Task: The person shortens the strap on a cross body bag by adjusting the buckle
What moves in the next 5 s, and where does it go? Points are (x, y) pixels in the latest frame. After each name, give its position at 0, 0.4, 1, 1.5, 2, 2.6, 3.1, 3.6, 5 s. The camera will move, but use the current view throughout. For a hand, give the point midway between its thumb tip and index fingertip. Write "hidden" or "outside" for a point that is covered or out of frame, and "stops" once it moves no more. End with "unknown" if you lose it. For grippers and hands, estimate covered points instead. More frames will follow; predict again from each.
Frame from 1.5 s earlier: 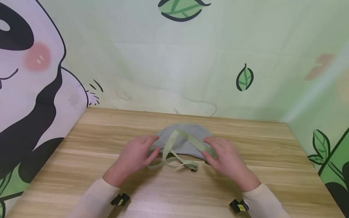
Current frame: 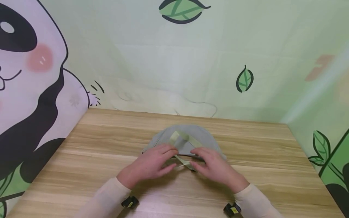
left hand: (176, 155) (179, 159) (178, 162) (177, 157) (177, 151) (177, 150) (175, 149) (177, 148) (180, 150)
right hand: (187, 154) (186, 159) (187, 161) (187, 159) (187, 154) (190, 145) (193, 140) (193, 137) (189, 140)

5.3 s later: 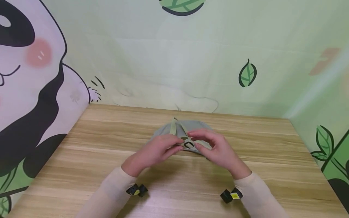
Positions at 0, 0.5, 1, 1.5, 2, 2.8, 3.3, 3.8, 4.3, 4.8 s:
right hand: (189, 138) (186, 140) (187, 144) stops

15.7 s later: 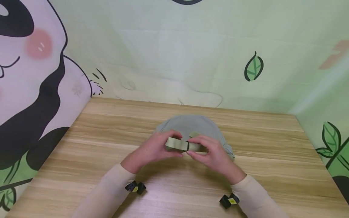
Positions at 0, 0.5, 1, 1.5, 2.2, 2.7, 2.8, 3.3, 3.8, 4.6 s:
left hand: (179, 145) (178, 149) (174, 149) (175, 147) (169, 146) (166, 146) (166, 146) (172, 145) (179, 145) (169, 144)
right hand: (185, 145) (186, 145) (188, 144) (190, 145) (192, 146) (192, 146) (192, 147) (188, 145) (189, 145) (195, 143)

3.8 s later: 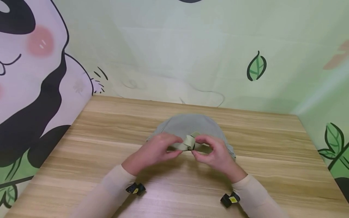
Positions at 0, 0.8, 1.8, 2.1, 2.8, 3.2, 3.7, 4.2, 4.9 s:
left hand: (180, 145) (170, 144) (163, 143) (161, 142) (156, 142) (160, 145) (176, 143) (181, 144) (184, 144)
right hand: (190, 145) (196, 143) (200, 142) (201, 142) (204, 141) (200, 142) (192, 141) (190, 141) (192, 143)

